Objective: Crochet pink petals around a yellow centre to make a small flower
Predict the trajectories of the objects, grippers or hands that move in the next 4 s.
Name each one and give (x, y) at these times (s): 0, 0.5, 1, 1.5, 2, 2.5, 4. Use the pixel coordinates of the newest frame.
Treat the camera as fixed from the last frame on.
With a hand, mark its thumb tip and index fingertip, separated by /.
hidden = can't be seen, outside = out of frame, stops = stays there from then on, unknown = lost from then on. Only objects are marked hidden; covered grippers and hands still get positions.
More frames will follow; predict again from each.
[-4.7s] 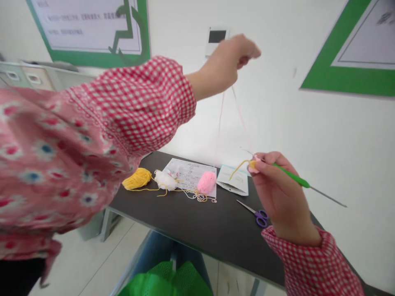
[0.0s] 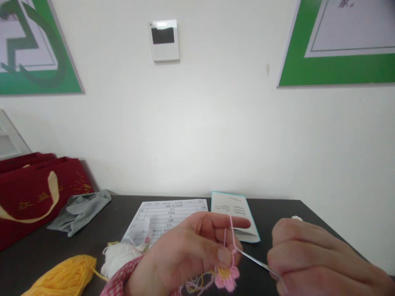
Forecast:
green-handled crochet hook: (272, 271) (306, 230) (340, 287) (342, 294) (313, 229) (278, 240) (270, 217)
small pink and yellow crochet flower: (226, 275) (229, 282) (227, 277) (225, 276) (230, 282) (231, 234) (255, 255)
left hand: (234, 269)/(252, 224) (240, 281)/(257, 227) (235, 270)/(254, 226) (234, 269)/(258, 231) (243, 272)/(262, 236) (244, 223)/(218, 184) (266, 263)/(255, 237)
right hand: (314, 288)/outside (272, 203)/(281, 260) (315, 252)/outside (298, 242)/outside (278, 199)/(287, 257) (235, 235)/(251, 241) (257, 189)/(279, 244)

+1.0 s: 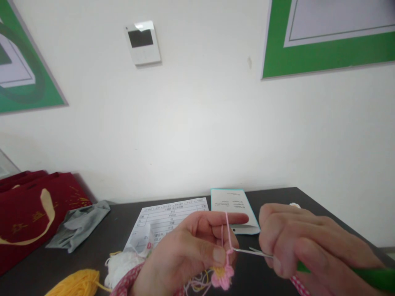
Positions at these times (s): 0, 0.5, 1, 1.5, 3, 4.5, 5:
green-handled crochet hook: (321, 270) (323, 276) (297, 216) (268, 231) (260, 209) hidden (247, 243)
small pink and yellow crochet flower: (222, 274) (220, 272) (224, 278) (224, 230) (250, 247) (227, 220) (222, 221)
left hand: (228, 266)/(247, 219) (227, 265)/(251, 224) (235, 267)/(255, 228) (234, 218)/(211, 182) (260, 254)/(249, 230) (229, 216)/(211, 186) (228, 213)/(219, 201)
right hand: (296, 239)/(288, 295) (281, 231)/(279, 288) (263, 191)/(275, 247) (228, 231)/(243, 235) (246, 183)/(271, 234) unknown

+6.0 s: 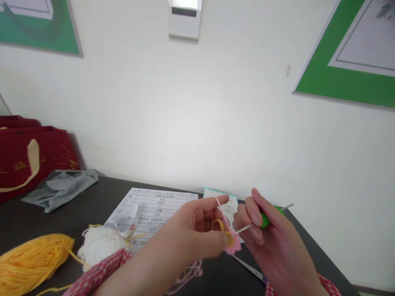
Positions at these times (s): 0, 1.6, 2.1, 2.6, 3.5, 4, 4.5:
green-handled crochet hook: (265, 220) (259, 258) (263, 271) (267, 284) (319, 262) (284, 292) outside
small pink and yellow crochet flower: (232, 243) (228, 244) (231, 257) (232, 266) (236, 281) (237, 285) (237, 288)
left hand: (241, 242)/(240, 205) (240, 261)/(239, 217) (242, 279)/(247, 234) (246, 286)/(252, 241) outside/(252, 272) outside/(265, 273) outside/(272, 276)
right hand: (254, 189)/(261, 227) outside/(261, 287) unknown

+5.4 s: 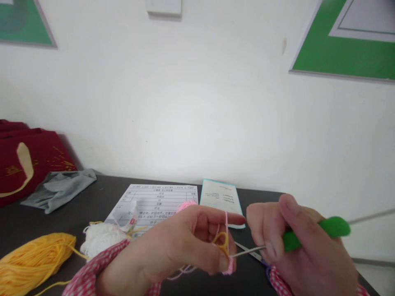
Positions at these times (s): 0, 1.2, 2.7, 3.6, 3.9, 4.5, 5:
green-handled crochet hook: (305, 235) (272, 210) (331, 257) (294, 225) (271, 209) (263, 206) (266, 205)
small pink and yellow crochet flower: (227, 257) (220, 217) (229, 244) (227, 235) (225, 224) (220, 213) (218, 209)
left hand: (236, 282)/(255, 227) (230, 222)/(238, 189) (240, 269)/(255, 221) (255, 253)/(246, 208) (256, 244)/(243, 202) (245, 222)/(235, 190) (234, 215)/(229, 187)
right hand: (283, 194)/(278, 272) (261, 179)/(257, 219) (339, 226)/(281, 291) (281, 192)/(266, 246) (257, 178)/(258, 222) (252, 178)/(255, 212) (251, 177)/(256, 211)

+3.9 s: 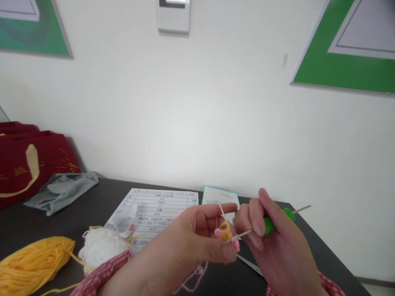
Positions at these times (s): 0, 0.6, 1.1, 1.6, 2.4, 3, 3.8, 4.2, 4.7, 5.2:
green-handled crochet hook: (274, 222) (266, 219) (269, 218) (287, 225) (255, 222) (262, 219) (300, 235) (277, 219) (300, 237) (304, 266)
small pink and yellow crochet flower: (226, 235) (222, 224) (220, 219) (220, 221) (221, 217) (220, 220) (228, 230) (226, 228) (228, 230) (227, 234)
left hand: (258, 259)/(245, 213) (247, 235)/(238, 200) (236, 226)/(231, 197) (239, 227)/(233, 195) (239, 222)/(234, 197) (242, 230)/(232, 200) (253, 236)/(233, 200) (249, 230)/(238, 203) (252, 233)/(229, 193) (252, 240)/(224, 192)
right hand: (259, 189)/(261, 235) (255, 189)/(258, 224) (254, 187)/(258, 223) (271, 190)/(265, 232) (245, 192)/(249, 222) (254, 189)/(258, 224) (300, 197)/(275, 248) (268, 186)/(271, 230) (292, 196)/(277, 246) (299, 215)/(284, 259)

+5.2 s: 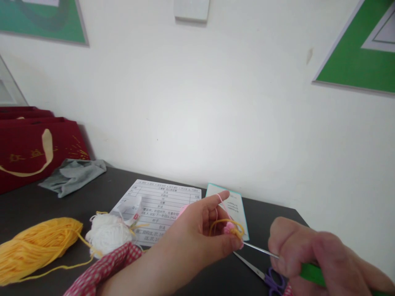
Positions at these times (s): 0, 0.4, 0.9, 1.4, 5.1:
green-handled crochet hook: (321, 277) (285, 222) (269, 223) (331, 262) hidden
small pink and yellow crochet flower: (234, 234) (237, 231) (232, 224) (232, 231) (239, 254)
left hand: (264, 244)/(231, 191) (263, 252)/(233, 193) (259, 234)/(238, 194) (259, 247)/(241, 204) (246, 287)/(237, 259)
right hand: (318, 222)/(297, 267) (269, 194)/(277, 236) (256, 195)/(265, 228) (323, 216)/(287, 258) unknown

